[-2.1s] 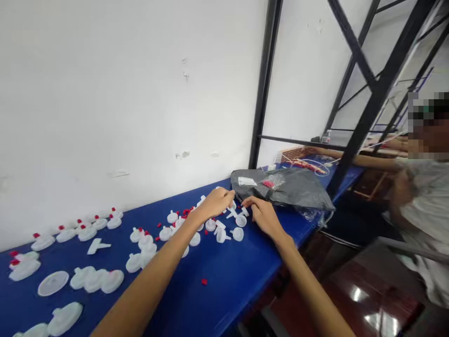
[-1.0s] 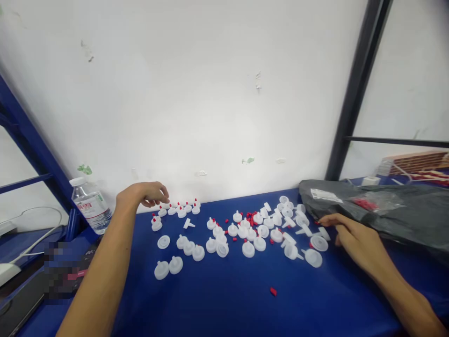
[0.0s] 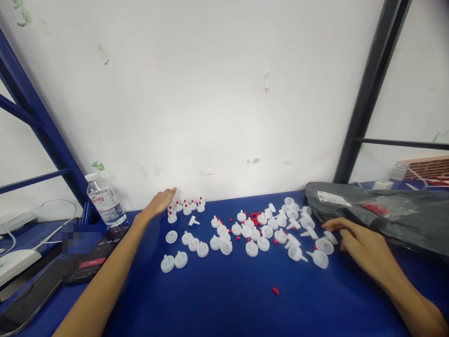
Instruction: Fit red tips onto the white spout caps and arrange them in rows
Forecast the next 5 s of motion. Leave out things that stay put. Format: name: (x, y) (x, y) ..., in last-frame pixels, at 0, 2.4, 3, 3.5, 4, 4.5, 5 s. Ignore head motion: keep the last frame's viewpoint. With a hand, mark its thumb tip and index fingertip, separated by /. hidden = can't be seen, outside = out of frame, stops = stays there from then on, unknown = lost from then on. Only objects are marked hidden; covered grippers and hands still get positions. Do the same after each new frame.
bunch of red-tipped white spout caps: (175, 211) (180, 212) (183, 212) (176, 209) (171, 207) (205, 194) (228, 192)
bunch of red-tipped white spout caps: (194, 206) (203, 210) (218, 206) (249, 240) (251, 243) (269, 225) (272, 217)
left hand: (177, 191)/(175, 198) (186, 204)/(184, 209) (190, 202)/(184, 211) (183, 197)/(176, 209) (179, 193)/(182, 201) (219, 187)/(213, 189) (242, 184)/(238, 185)
right hand: (341, 232)/(326, 227) (198, 207)/(198, 201) (212, 193)/(222, 204) (237, 223)/(252, 236) (237, 227)/(252, 242) (264, 206)/(279, 223) (267, 204)/(278, 225)

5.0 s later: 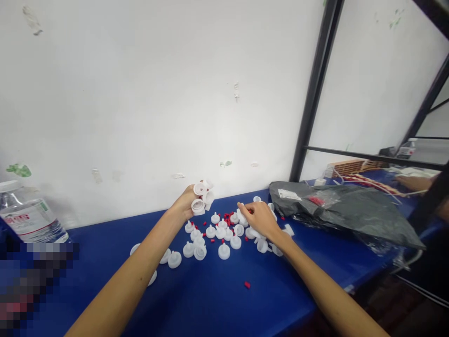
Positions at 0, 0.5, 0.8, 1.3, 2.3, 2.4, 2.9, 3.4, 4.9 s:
bunch of red-tipped white spout caps: (202, 197) (204, 199) (205, 199) (206, 200) (207, 201) (207, 201) (207, 202) (206, 200) (247, 193)
left hand: (215, 187)/(212, 189) (216, 190)/(212, 190) (217, 191)/(211, 192) (219, 192)/(213, 193) (219, 197)/(213, 194) (219, 197)/(214, 194) (219, 197)/(215, 195) (217, 195)/(212, 194) (245, 188)/(244, 195)
right hand: (239, 205)/(248, 223) (241, 206)/(254, 218) (243, 205)/(259, 213) (248, 201)/(265, 210) (255, 202)/(262, 213) (255, 205)/(261, 214) (251, 206)/(251, 214) (249, 226)/(250, 229) (244, 194)/(247, 181)

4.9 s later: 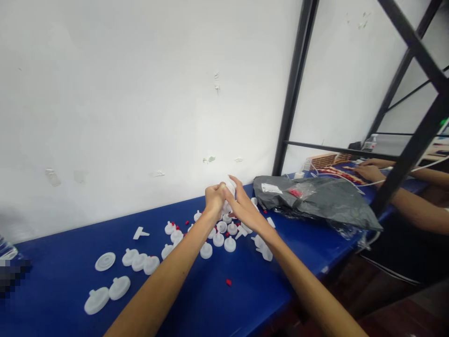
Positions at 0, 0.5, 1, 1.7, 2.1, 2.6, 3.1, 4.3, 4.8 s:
bunch of red-tipped white spout caps: (229, 190) (222, 185) (225, 184) (225, 193) (226, 195) (228, 197) (229, 197) (237, 208) (237, 208)
left hand: (227, 185)/(226, 192) (218, 181)/(220, 186) (211, 178)/(218, 187) (211, 180)/(214, 183) (209, 180)/(211, 182) unknown
right hand: (224, 191)/(229, 178) (217, 182)/(218, 177) (220, 181)/(220, 179) (226, 177)/(222, 181) (228, 177)/(222, 182) (230, 181)/(226, 188) (232, 180)/(227, 189) (231, 190)/(238, 200) (231, 196)/(237, 200)

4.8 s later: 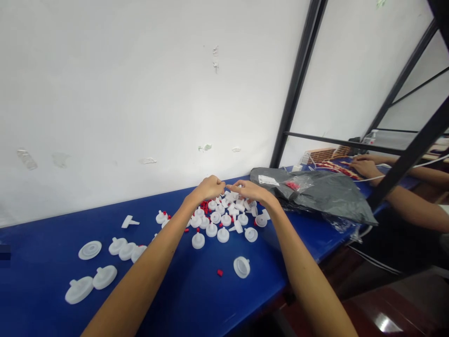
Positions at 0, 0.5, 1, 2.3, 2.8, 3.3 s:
clear bag of red tips: (295, 184) (295, 184) (295, 184) (240, 186) (242, 196) (244, 199)
left hand: (225, 187)/(223, 195) (226, 184)/(225, 193) (286, 269)/(275, 252) (246, 189)/(241, 190) (248, 199)/(239, 202) (247, 200)/(241, 206)
right hand: (226, 186)/(232, 191) (229, 179)/(235, 190) (244, 168)/(242, 179) (255, 180)/(247, 184) (261, 190)/(249, 189) (254, 197)/(246, 195)

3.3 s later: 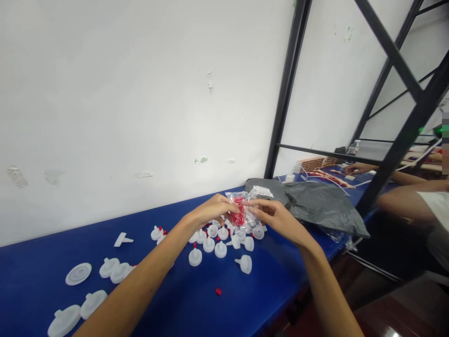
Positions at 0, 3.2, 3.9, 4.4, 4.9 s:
clear bag of red tips: (241, 212) (285, 195) stops
right hand: (251, 209)/(242, 207) (314, 184)/(309, 187) (280, 193)/(276, 195) (249, 271)/(238, 250) unknown

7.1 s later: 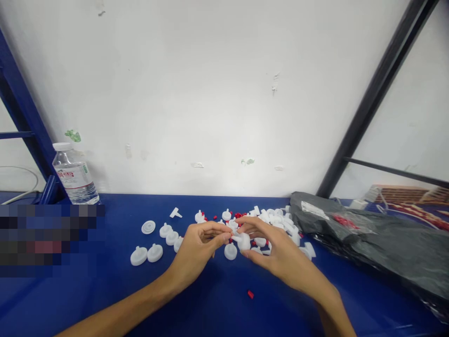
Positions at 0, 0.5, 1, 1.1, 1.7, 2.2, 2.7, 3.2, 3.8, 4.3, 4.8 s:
white spout cap: (243, 242) (240, 241) (241, 238) (240, 239) (232, 250) (235, 239) (232, 240) (185, 217) (156, 203) (157, 203) hidden
small red tip: (230, 237) (230, 236) (231, 237) (231, 239) (230, 235) (230, 232) (227, 230) (183, 210) (155, 197) (157, 199) hidden
white spout cap: (148, 227) (148, 227) (148, 227) (148, 227) (148, 227) (148, 227) (148, 227) (148, 227) (148, 227) (148, 227) (168, 187)
left hand: (232, 232)/(233, 233) (233, 236)/(234, 233) (231, 232)/(235, 230) (232, 236)/(235, 226) (233, 252)/(245, 244) (230, 232)/(235, 218) (232, 236)/(232, 235) (168, 185)/(167, 185) (157, 200)/(155, 201) (161, 220)/(150, 223) (174, 192)/(172, 184)
right hand: (246, 251)/(236, 222) (242, 252)/(235, 224) (242, 249)/(235, 226) (242, 248)/(235, 230) (235, 261)/(229, 238) (234, 247)/(234, 222) (232, 251)/(232, 220) (243, 230)/(239, 215) (243, 232)/(236, 224) (245, 230)/(237, 219) (244, 229)/(237, 224)

